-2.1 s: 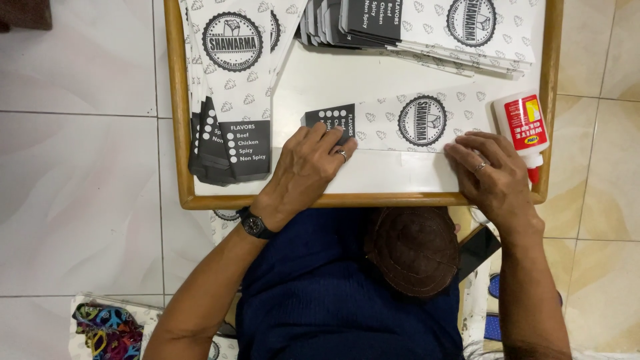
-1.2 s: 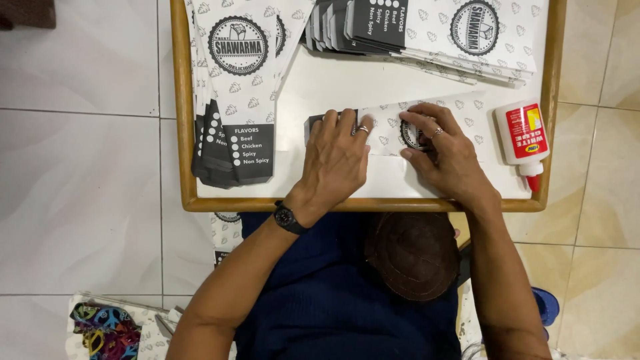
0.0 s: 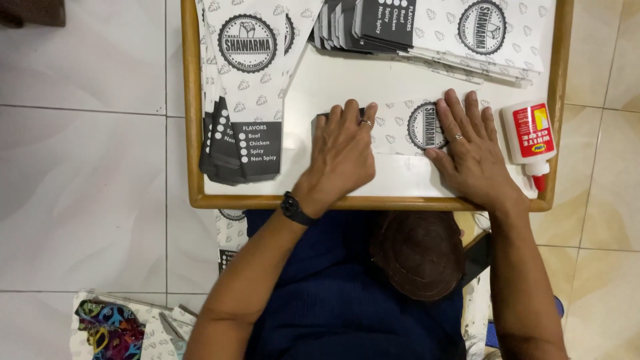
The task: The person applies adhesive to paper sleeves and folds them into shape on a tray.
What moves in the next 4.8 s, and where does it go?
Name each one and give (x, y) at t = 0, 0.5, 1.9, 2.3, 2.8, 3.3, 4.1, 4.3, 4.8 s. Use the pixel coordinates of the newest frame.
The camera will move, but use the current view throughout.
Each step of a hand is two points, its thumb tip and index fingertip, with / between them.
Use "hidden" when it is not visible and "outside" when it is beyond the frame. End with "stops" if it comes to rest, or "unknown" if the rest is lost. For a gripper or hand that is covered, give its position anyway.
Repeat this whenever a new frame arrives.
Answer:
white glue bottle with red cap: (530, 136) (530, 136) (530, 136) (587, 162) (523, 167) (538, 167) (403, 159) (367, 155) (404, 181)
left hand: (360, 147)/(371, 107) (354, 140)/(336, 114) (336, 150)/(361, 128) (339, 140)/(344, 148) (350, 121)/(339, 129) (349, 119)/(341, 126) (348, 114)/(347, 119) (348, 115)/(347, 122) (355, 178)/(361, 159)
right hand: (425, 151)/(437, 102) (423, 152)/(436, 101) (529, 153)/(562, 118) (571, 164)/(605, 154) (511, 168)/(549, 164) (525, 167)/(571, 165) (391, 165)/(415, 151) (361, 167)/(384, 148) (416, 177)/(409, 143)

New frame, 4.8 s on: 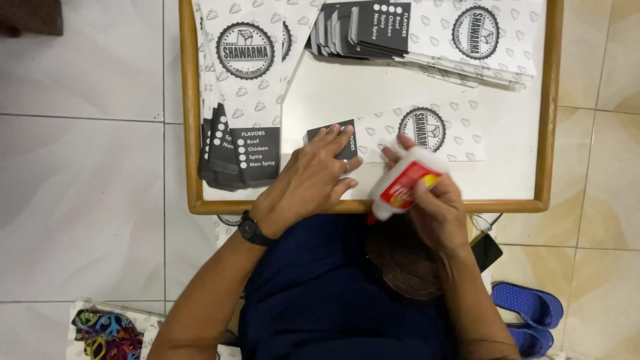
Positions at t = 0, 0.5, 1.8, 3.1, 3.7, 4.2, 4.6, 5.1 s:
printed shawarma paper sleeve: (402, 134) (401, 134) (370, 139) (244, 76) stops
white glue bottle with red cap: (405, 184) (521, 183) (528, 144) stops
printed shawarma paper sleeve: (455, 31) (455, 31) (454, 30) (393, 133) (391, 133) stops
left hand: (355, 182)/(360, 162) (351, 178)/(359, 159) (301, 176)/(300, 151) (338, 156)/(342, 151) (333, 154)/(348, 152) (343, 154)/(347, 156) (349, 163)/(344, 161) (350, 154)/(345, 119)
right hand: (416, 180)/(408, 146) (546, 174)/(524, 156) (460, 78)/(467, 41) (445, 166)/(449, 159) (445, 161)/(449, 160) (443, 156)/(444, 160) (399, 154)/(398, 142) (427, 144)/(440, 109)

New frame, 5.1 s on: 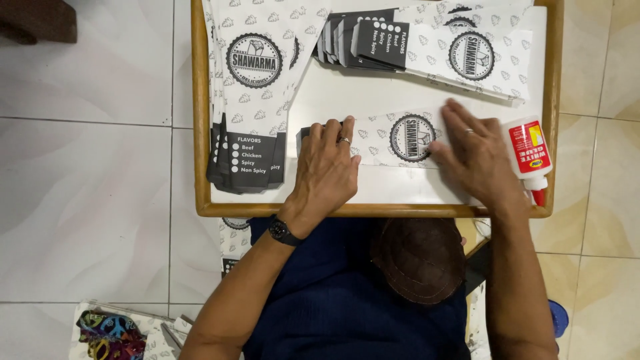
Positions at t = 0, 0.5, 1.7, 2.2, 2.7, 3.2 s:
white glue bottle with red cap: (528, 151) (528, 151) (528, 151) (577, 169) (520, 172) (518, 171)
left hand: (354, 157)/(349, 123) (388, 149)/(376, 117) (337, 166)/(350, 151) (340, 145)/(339, 155) (343, 134)/(337, 143) (344, 135)/(338, 141)
right hand: (430, 148)/(443, 113) (427, 167)/(462, 102) (510, 155)/(515, 146) (568, 167)/(597, 174) (506, 173)/(541, 171) (504, 171)/(543, 184)

